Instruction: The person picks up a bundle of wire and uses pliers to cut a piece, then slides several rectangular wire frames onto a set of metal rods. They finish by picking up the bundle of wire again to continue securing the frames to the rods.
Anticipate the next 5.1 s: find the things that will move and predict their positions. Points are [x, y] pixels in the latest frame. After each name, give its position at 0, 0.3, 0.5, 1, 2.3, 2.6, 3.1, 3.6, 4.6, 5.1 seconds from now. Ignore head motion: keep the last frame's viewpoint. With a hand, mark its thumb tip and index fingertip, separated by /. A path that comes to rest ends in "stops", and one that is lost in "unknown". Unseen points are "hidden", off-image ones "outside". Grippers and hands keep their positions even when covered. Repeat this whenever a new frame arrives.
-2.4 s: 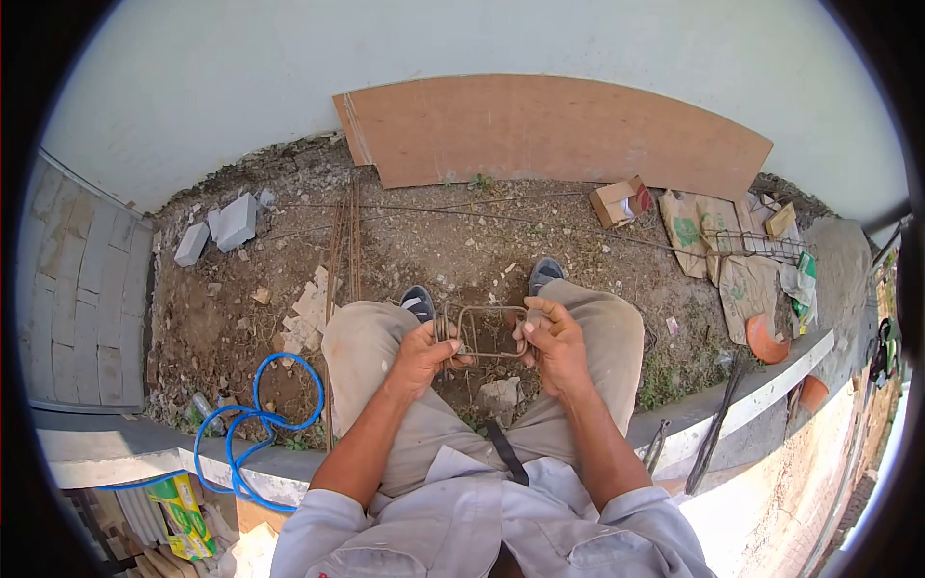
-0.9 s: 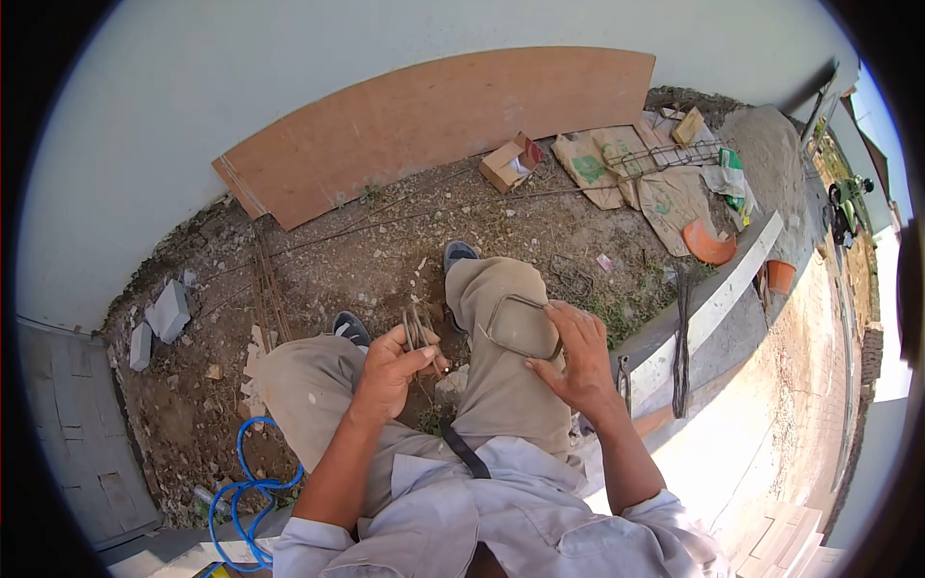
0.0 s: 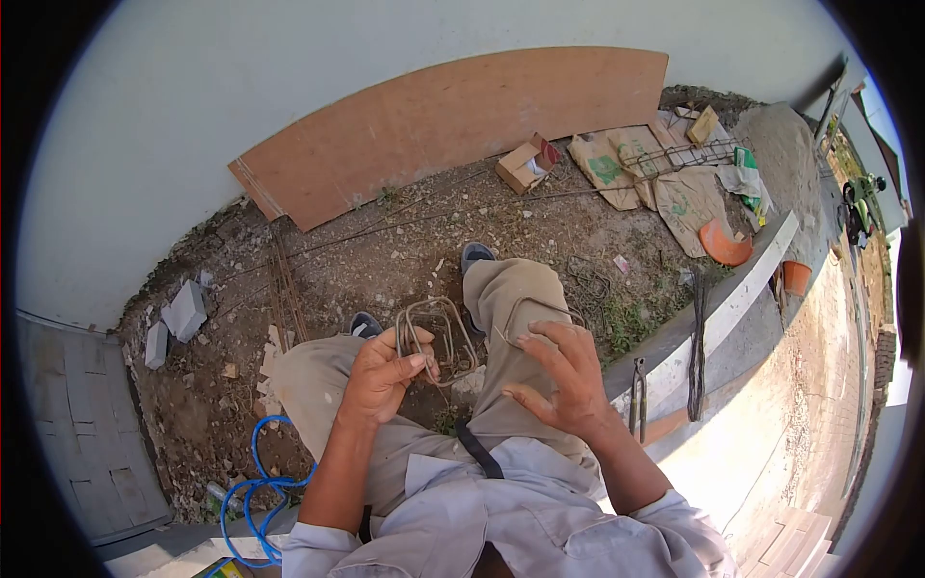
rectangular wire frame: [445, 335] [451, 334] [485, 326] [540, 327] [544, 327] [544, 327] [544, 327] [544, 327] [544, 327] hidden
rectangular wire frame: hidden hidden hidden hidden [455, 350] [464, 375] [439, 361] [421, 375] [469, 354] [534, 326]
rectangular wire frame: [412, 344] [429, 347] [438, 347] [420, 348] [414, 354] [440, 362] [435, 365] [415, 381] [447, 386] [424, 355]
left hand: [421, 358]/[426, 335] [447, 370]/[448, 349] [456, 367]/[459, 348] [428, 354]/[437, 329] [400, 338]/[422, 336] [450, 374]/[459, 361] [449, 383]/[448, 379] [458, 388]/[457, 387] [469, 403]/[468, 393] [427, 368]/[437, 368]
right hand: [510, 394]/[528, 336] [459, 398]/[485, 327] [492, 379]/[512, 314] [557, 364]/[560, 309] [475, 398]/[484, 370] [465, 392]/[472, 356] [449, 392]/[451, 338] [425, 430]/[431, 361] [468, 390]/[499, 317] [535, 356]/[549, 292]

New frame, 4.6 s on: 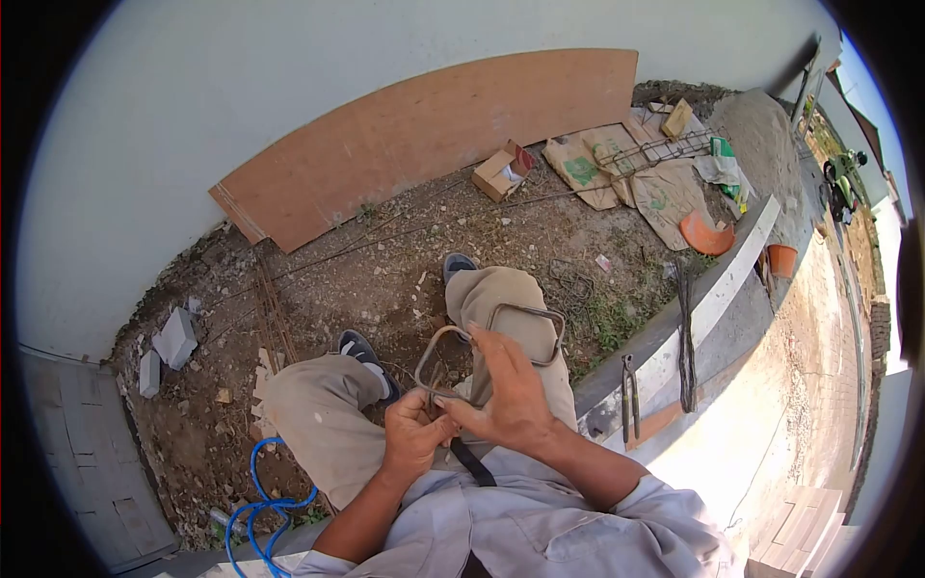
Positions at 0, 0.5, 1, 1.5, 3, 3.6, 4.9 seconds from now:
bundle of metal rods: [267, 315] [267, 315] [267, 315] [267, 315] [267, 315] [267, 315] [275, 410]
rectangular wire frame: [449, 364] [514, 332] [515, 333] hidden hidden hidden hidden
rectangular wire frame: [432, 397] [408, 368] [435, 378] [516, 334] [379, 381] [388, 399] [415, 352]
left hand: [455, 412]/[454, 403] [411, 381]/[421, 380] [392, 381]/[416, 386] [459, 371]/[467, 362] [402, 380]/[400, 370] [379, 395]/[383, 382] [299, 481]/[309, 493]
right hand: [452, 400]/[476, 326] [517, 362]/[526, 298] [501, 378]/[534, 295] [532, 368]/[533, 298] [413, 389]/[407, 370] [385, 423]/[389, 421] [420, 368]/[416, 367]

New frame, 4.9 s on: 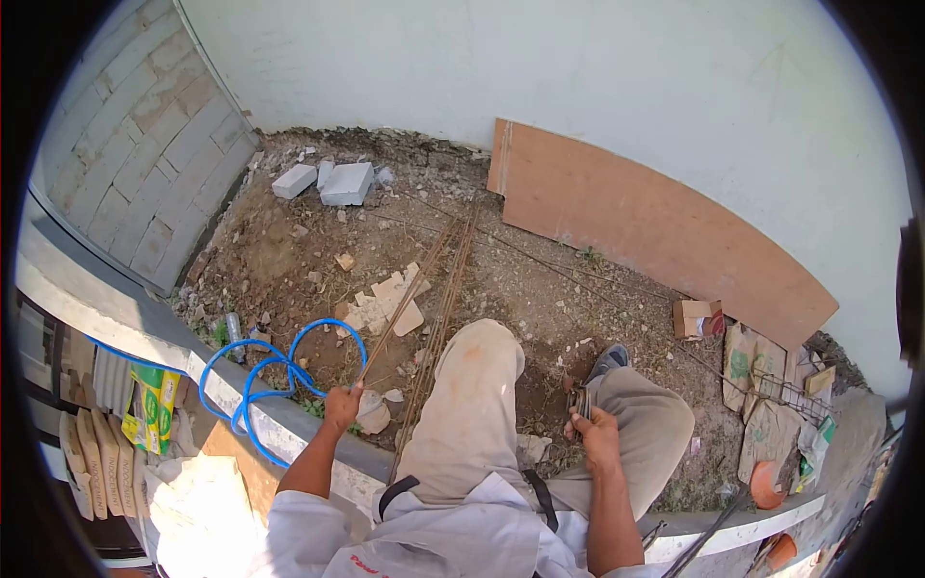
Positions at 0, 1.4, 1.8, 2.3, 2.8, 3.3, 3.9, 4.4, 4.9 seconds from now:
bundle of metal rods: [393, 321] [594, 413] [573, 450] [572, 453] [559, 439] [542, 425] [548, 422] [571, 429] [571, 429]
rectangular wire frame: [581, 402] [711, 541] [732, 505] [731, 485] [707, 469] [580, 435] [563, 429] stops
left hand: [359, 389]/[354, 403] [397, 407]/[371, 406] [417, 409]/[388, 400] [418, 409]/[391, 398] [422, 391]/[404, 380] [482, 417]/[470, 403] [517, 423]/[514, 409] [568, 433]/[571, 431] [570, 430]/[571, 428]
right hand: [573, 415]/[570, 412] [719, 532]/[718, 527] [739, 501]/[734, 498] [744, 482]/[730, 484] [710, 466]/[700, 469] [567, 442]/[561, 436] [558, 434]/[549, 431] [573, 438]/[567, 429] [596, 438]/[592, 432]

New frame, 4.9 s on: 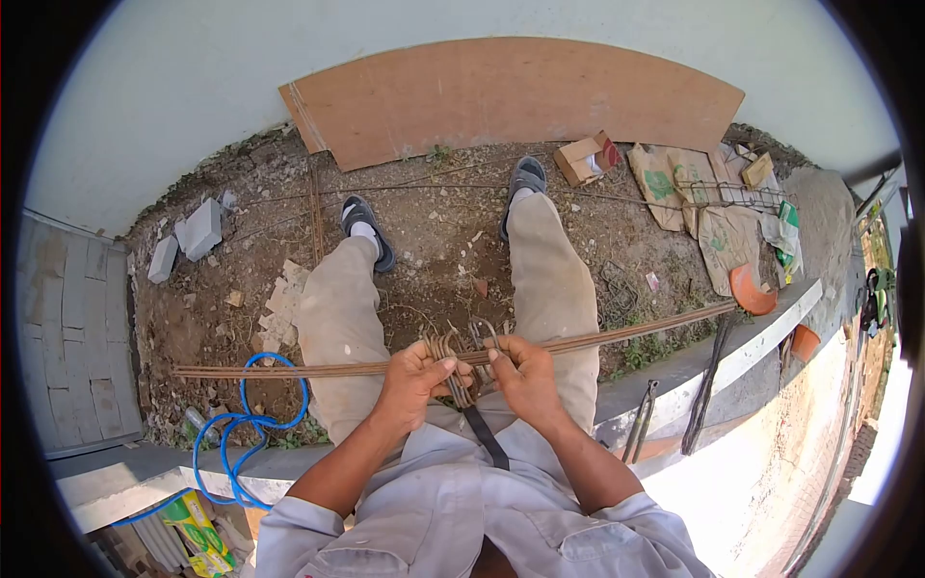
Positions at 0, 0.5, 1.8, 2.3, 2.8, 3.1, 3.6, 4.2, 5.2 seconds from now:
bundle of metal rods: [455, 360] [517, 362] [540, 347] [532, 347] [498, 352] [499, 352] [507, 350] [505, 341] [480, 338]
rectangular wire frame: [484, 344] [612, 322] [693, 311] [693, 308] [653, 298] stops
rectangular wire frame: hidden hidden hidden hidden hidden [529, 338] [550, 328] [559, 316] [540, 317]
rectangular wire frame: [448, 368] [457, 371] [467, 349] [466, 351] [485, 349] [480, 351] [474, 352] [466, 346] [461, 340]
left hand: [453, 359]/[456, 355] [452, 358]/[454, 354] [471, 351]/[469, 343] [469, 348]/[465, 342] [498, 337]/[493, 334] [486, 341]/[485, 338] [476, 345]/[479, 339] [470, 339]/[471, 333] [466, 332]/[467, 328]
right hand: [492, 352]/[486, 345] [626, 316]/[625, 305] [675, 308]/[678, 303] [679, 308]/[680, 304] [506, 379]/[512, 365] [546, 360]/[548, 353] [561, 355]/[565, 351] [562, 338]/[565, 336] [546, 334]/[559, 312]

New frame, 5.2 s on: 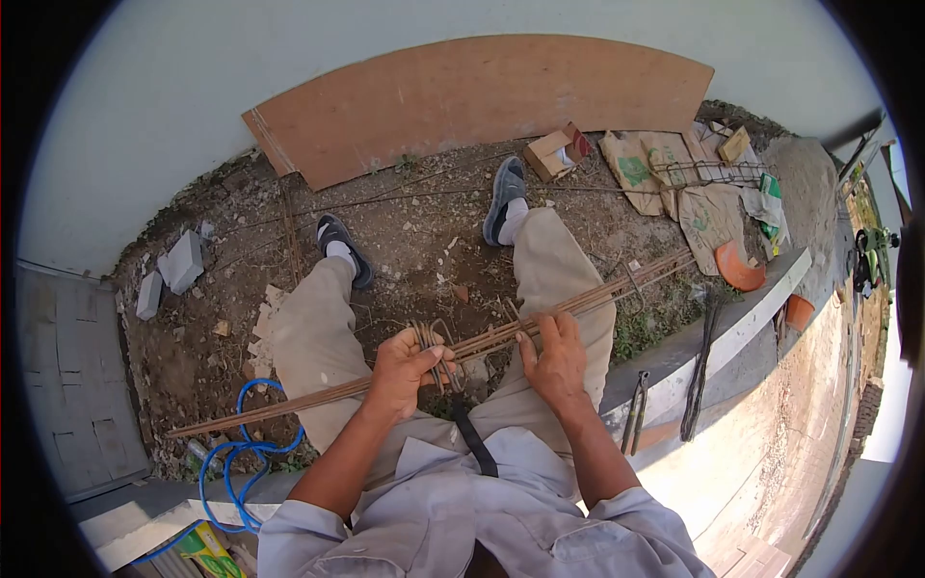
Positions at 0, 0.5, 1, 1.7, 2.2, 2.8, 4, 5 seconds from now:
bundle of metal rods: [455, 351] [431, 362] [397, 375] [380, 381] [364, 371] [361, 379] [433, 373] [368, 387]
rectangular wire frame: [515, 324] [517, 318] [507, 320] [506, 326] [511, 322] [506, 330] [513, 334] [491, 341]
rectangular wire frame: hidden hidden hidden hidden [280, 399] [246, 389] [276, 392] [271, 399]
rectangular wire frame: [437, 355] [373, 370] [335, 384] [311, 398] [246, 409] [224, 403] [260, 398] [246, 407]
left hand: [440, 347]/[441, 343] [392, 355]/[387, 355] [362, 367]/[355, 370] [338, 373]/[339, 370] [269, 392]/[267, 385] [254, 393]/[249, 389] [271, 398]/[267, 396] [271, 407]/[263, 395]
right hand: [523, 340]/[534, 317] [514, 348]/[509, 322] [515, 344]/[513, 329] [521, 346]/[520, 334] [525, 342]/[526, 331] [520, 348]/[522, 339] [510, 347]/[520, 346] [497, 359]/[513, 346]

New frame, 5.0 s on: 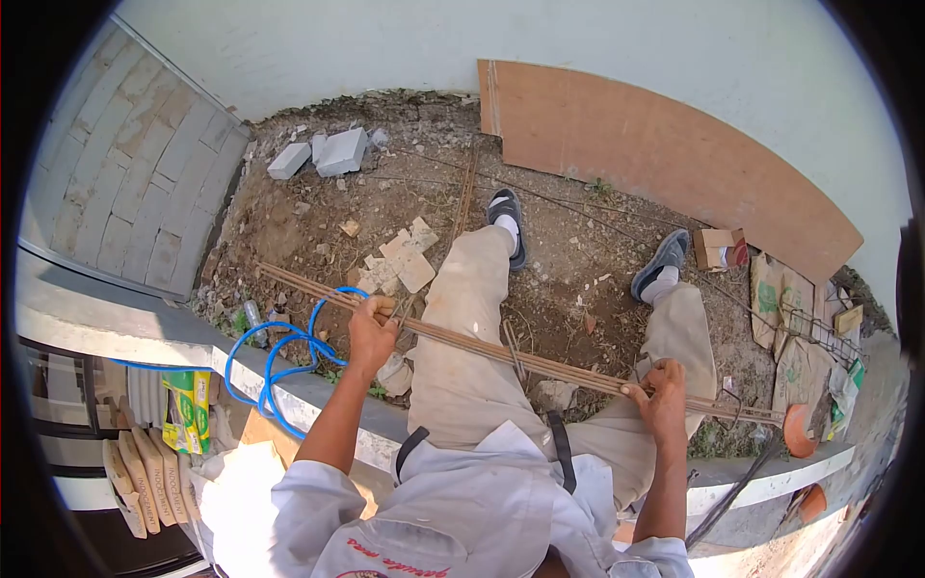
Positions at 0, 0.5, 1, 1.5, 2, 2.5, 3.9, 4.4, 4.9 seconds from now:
bundle of metal rods: [509, 357] [508, 355] [504, 356] [504, 354] [500, 365] [499, 366] [524, 372] [571, 380] [600, 381]
rectangular wire frame: [383, 309] [384, 311] [390, 306] [391, 303] [389, 310] [331, 287] [342, 293] stops
left hand: [392, 322]/[390, 307] [392, 324]/[390, 309] [396, 320]/[386, 311] [407, 315]/[391, 305] [400, 327]/[385, 322] [365, 305]/[360, 307] [473, 372]/[470, 365] [563, 380]/[565, 373] [559, 372]/[561, 347]
right hand: [627, 392]/[645, 389] [597, 379]/[604, 379] [598, 373]/[605, 376] [600, 364]/[608, 369] [600, 377]/[610, 382] [600, 372]/[608, 375] [601, 367]/[609, 372] [605, 364]/[614, 369] [608, 356]/[615, 359]

